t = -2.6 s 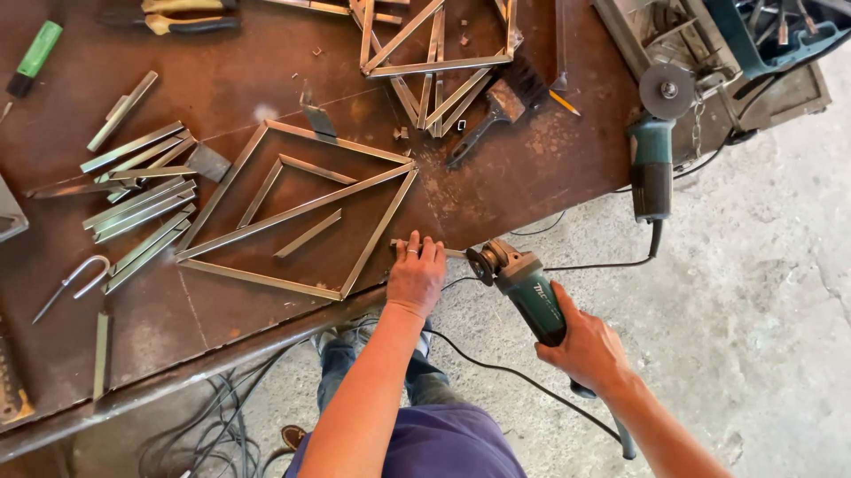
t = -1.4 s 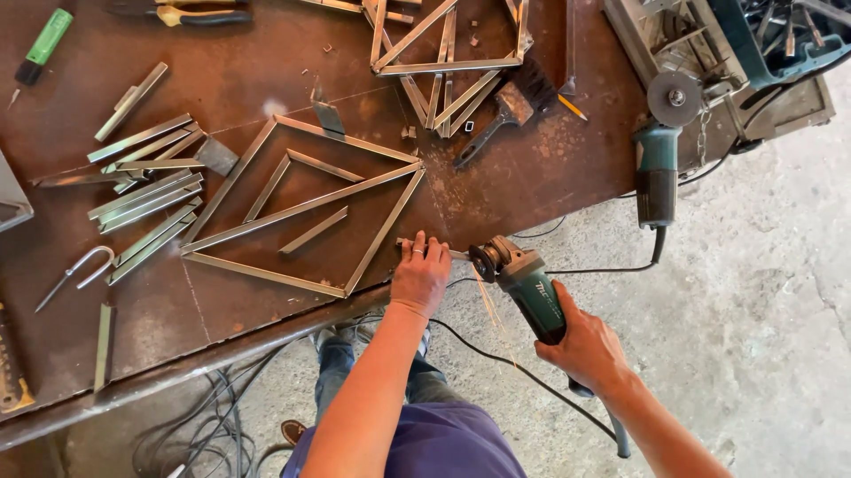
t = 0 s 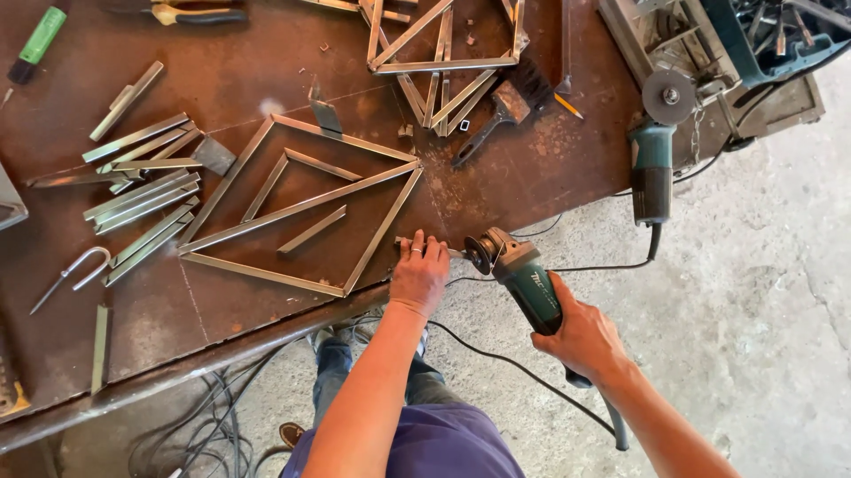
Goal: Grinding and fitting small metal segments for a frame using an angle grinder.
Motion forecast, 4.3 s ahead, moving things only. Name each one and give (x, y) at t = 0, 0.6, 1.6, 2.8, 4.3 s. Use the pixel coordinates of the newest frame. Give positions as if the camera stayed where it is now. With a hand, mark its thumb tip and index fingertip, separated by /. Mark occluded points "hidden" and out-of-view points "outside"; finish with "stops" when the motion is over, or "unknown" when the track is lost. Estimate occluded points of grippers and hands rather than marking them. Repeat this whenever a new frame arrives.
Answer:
green angle grinder: (529, 285) (543, 317) (574, 322) (528, 258) (525, 254)
short metal segment: (432, 248) (437, 247) (436, 238) (450, 243) (450, 244)
left hand: (441, 248)/(444, 242) (441, 253)/(442, 240) (454, 243)/(420, 243) (453, 252)/(447, 255) (453, 254)/(447, 257)
right hand: (530, 339)/(548, 276) (547, 367)/(564, 300) (565, 370)/(593, 314) (524, 307)/(543, 245) (523, 304)/(540, 243)

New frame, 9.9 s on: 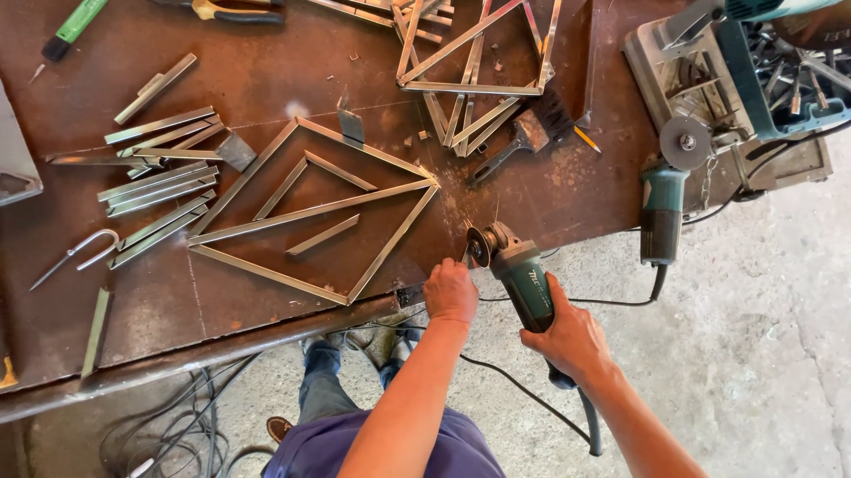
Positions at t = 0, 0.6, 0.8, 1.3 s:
green angle grinder: (525, 284) (527, 284) (525, 284) (547, 282)
right hand: (518, 335)/(545, 279) (519, 334)/(545, 277) (520, 333)/(545, 277) (542, 337)/(571, 278)

